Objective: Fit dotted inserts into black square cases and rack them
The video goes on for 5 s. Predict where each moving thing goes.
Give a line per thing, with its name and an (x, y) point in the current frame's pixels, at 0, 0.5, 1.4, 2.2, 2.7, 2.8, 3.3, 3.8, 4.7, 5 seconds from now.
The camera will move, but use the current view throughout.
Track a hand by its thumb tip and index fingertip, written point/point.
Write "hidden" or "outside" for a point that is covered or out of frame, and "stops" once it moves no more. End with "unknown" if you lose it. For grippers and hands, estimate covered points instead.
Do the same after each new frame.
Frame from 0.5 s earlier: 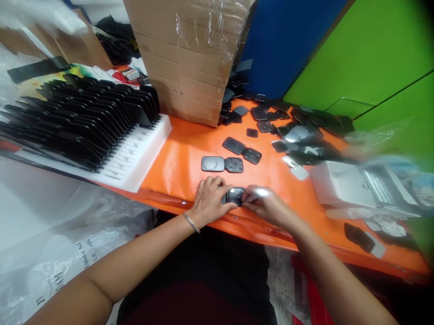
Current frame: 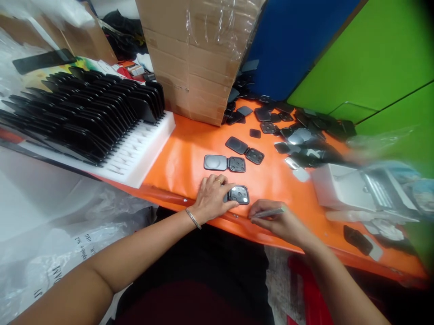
silver pen-shaped metal tool: (268, 213) (249, 198) (246, 198) (244, 193) (244, 194) (244, 193) (243, 198) (281, 197) (244, 189) (245, 188)
black hinged case with white dots: (229, 194) (226, 195) (225, 195) (226, 193) (227, 192) (226, 193) (225, 194) (223, 195) (217, 189) (216, 188)
left hand: (238, 205)/(236, 186) (235, 203)/(238, 188) (230, 201)/(232, 188) (230, 200)/(231, 187) (232, 198)/(230, 186) (232, 201)/(231, 187) (230, 201)/(234, 186) (224, 200)/(232, 188) (224, 211)/(231, 200) (233, 212)/(236, 195)
right hand: (250, 217)/(251, 218) (237, 199)/(237, 199) (238, 202)/(236, 202) (235, 202)/(235, 201) (236, 201)/(234, 199) (236, 202)/(234, 199) (236, 211)/(234, 211) (261, 199)/(262, 198) (238, 192)/(238, 195) (239, 193)/(237, 193)

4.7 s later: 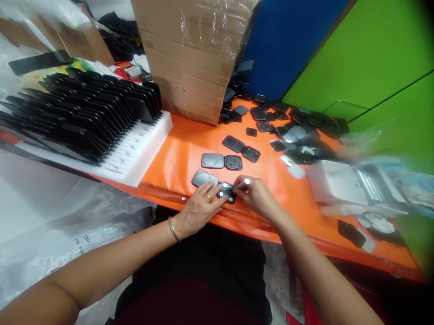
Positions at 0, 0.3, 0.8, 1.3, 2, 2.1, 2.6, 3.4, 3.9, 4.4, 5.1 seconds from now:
silver pen-shaped metal tool: (241, 185) (242, 184) (243, 184) (257, 205) (247, 190) (248, 190) (243, 190) (234, 188) (234, 190) (235, 187) (255, 184)
left hand: (221, 207)/(229, 196) (230, 208)/(234, 192) (230, 207)/(233, 192) (230, 207)/(234, 192) (229, 207)/(232, 193) (229, 208)/(232, 192) (218, 197)/(224, 181) (221, 198)/(223, 198) (220, 198)/(223, 198) (220, 199)/(226, 197) (219, 199)/(227, 196)
right hand: (235, 189)/(235, 191) (236, 189)/(235, 190) (239, 192)/(235, 192) (250, 214)/(249, 216) (234, 192)/(236, 192) (236, 191)/(238, 192) (230, 192)/(233, 192) (228, 193)/(226, 195) (228, 194)/(227, 194) (230, 196)/(227, 196) (239, 188)/(241, 188)

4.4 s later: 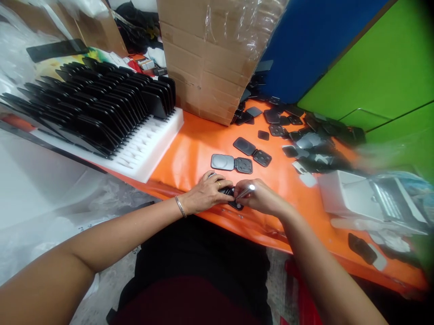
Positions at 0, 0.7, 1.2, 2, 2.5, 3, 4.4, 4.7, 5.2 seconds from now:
silver pen-shaped metal tool: (245, 191) (268, 190) (250, 193) (252, 189) (281, 204) (243, 199) (250, 200) (238, 197) (239, 200)
left hand: (229, 202)/(235, 201) (228, 202)/(237, 200) (232, 207)/(241, 200) (239, 211)/(243, 199) (233, 209)/(244, 193) (226, 205)/(232, 195) (229, 198)/(233, 189) stops
right hand: (240, 200)/(237, 200) (250, 193)/(252, 193) (246, 196)/(243, 198) (249, 201)/(246, 202) (264, 211)/(264, 205) (230, 200)/(231, 201) (234, 202)/(237, 202) (231, 201)/(229, 201) (231, 200)/(230, 200)

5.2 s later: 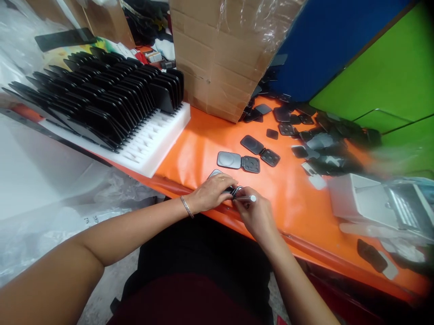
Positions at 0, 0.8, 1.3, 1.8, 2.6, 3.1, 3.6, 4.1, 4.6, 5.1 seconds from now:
silver pen-shaped metal tool: (245, 199) (244, 202) (246, 201) (268, 201) (331, 218) (333, 211) (342, 213) (342, 213) (336, 212) (331, 208)
black hinged case with white dots: (229, 188) (229, 187) (232, 189) (232, 191) (234, 190) (236, 191) (224, 160) (202, 134) (199, 138) (199, 138)
black hinged case: (239, 162) (239, 162) (239, 162) (239, 162) (239, 162) (239, 162) (239, 162) (239, 162) (241, 160) (244, 190)
left hand: (234, 195)/(239, 188) (227, 198)/(236, 200) (226, 204)/(232, 202) (227, 205)/(234, 202) (229, 219)/(247, 207) (235, 209)/(247, 184) (223, 168)/(225, 159) (204, 143)/(205, 130) (246, 171)/(247, 154) (250, 200)/(252, 186)
right hand: (237, 198)/(236, 198) (237, 210)/(236, 209) (238, 212)/(236, 208) (255, 212)/(256, 206) (312, 210)/(310, 210) (316, 200)/(314, 202) (327, 201)/(326, 204) (327, 201)/(323, 204) (322, 200)/(312, 203) (323, 199)/(311, 202)

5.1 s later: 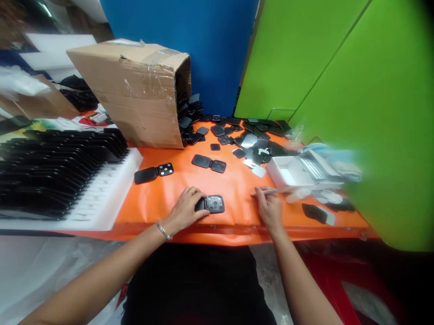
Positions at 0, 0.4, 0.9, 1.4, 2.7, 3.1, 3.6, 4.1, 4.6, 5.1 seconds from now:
silver pen-shaped metal tool: (267, 191) (232, 203) (214, 206) (214, 204) (214, 201) (221, 210) (228, 202) (225, 204) (226, 198) (224, 199)
left hand: (209, 211)/(207, 198) (208, 211)/(208, 198) (205, 211)/(208, 200) (206, 210)/(208, 198) (205, 209)/(206, 197) (207, 211)/(212, 209) (209, 213)/(213, 209) (209, 212)/(219, 208) stops
right hand: (257, 187)/(256, 192) (219, 204)/(221, 204) (210, 209)/(208, 210) (208, 208)/(208, 208) (210, 209)/(209, 208) (211, 219)/(213, 217) (220, 206)/(220, 207) (221, 207)/(219, 206) (220, 210)/(220, 208) (222, 209)/(219, 209)

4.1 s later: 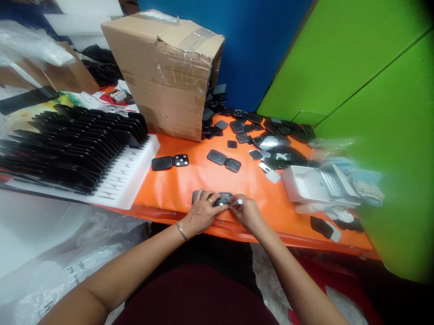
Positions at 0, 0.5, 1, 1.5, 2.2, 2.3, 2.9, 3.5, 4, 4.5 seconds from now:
silver pen-shaped metal tool: (236, 203) (239, 199) (238, 200) (236, 206) (251, 206) (244, 207) (241, 208) (241, 205) (252, 208) (236, 204)
left hand: (220, 208)/(230, 206) (221, 208)/(231, 206) (219, 208)/(230, 207) (221, 212)/(232, 212) (224, 216)/(232, 213) (223, 215)/(231, 213) (229, 214)/(230, 212) (227, 214)/(234, 215) (225, 214)/(235, 214) (226, 215)/(228, 214)
right hand: (232, 205)/(230, 204) (232, 209)/(232, 207) (234, 209)/(231, 208) (236, 212)/(236, 215) (240, 212)/(243, 208) (235, 213)/(238, 211) (235, 213)/(235, 213) (237, 216)/(235, 214) (247, 218)/(243, 216) (230, 206)/(230, 207)

